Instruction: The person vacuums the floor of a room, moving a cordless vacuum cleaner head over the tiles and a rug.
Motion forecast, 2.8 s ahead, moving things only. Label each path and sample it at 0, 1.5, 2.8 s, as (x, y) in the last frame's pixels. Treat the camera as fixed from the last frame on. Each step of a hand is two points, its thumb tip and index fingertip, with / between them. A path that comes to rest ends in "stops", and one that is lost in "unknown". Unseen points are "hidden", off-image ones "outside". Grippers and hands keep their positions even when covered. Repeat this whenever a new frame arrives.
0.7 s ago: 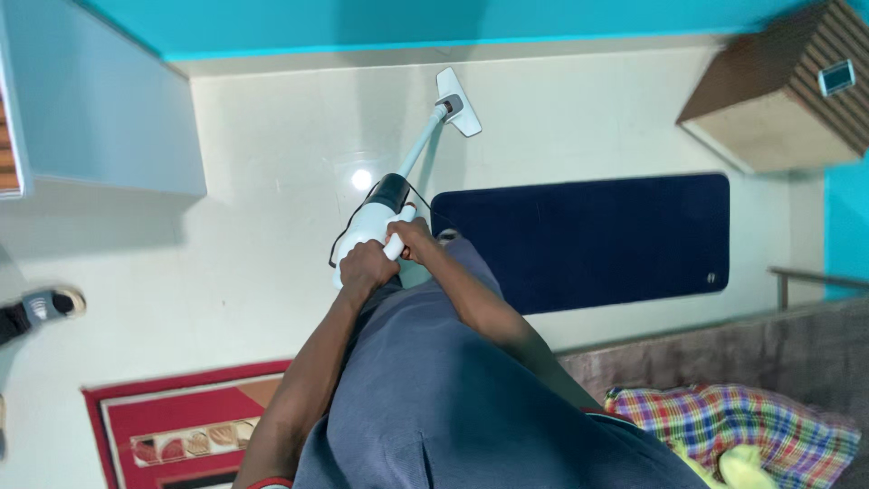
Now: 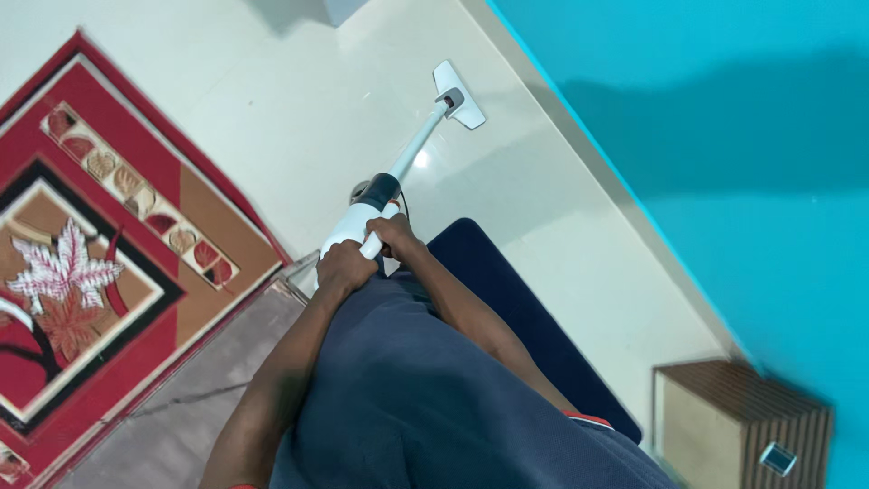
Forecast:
white stick vacuum cleaner: (382, 193) (185, 105) outside
left hand: (370, 265)/(361, 258) (201, 126)/(214, 139) outside
right hand: (367, 230)/(374, 233) (198, 132)/(213, 128) outside

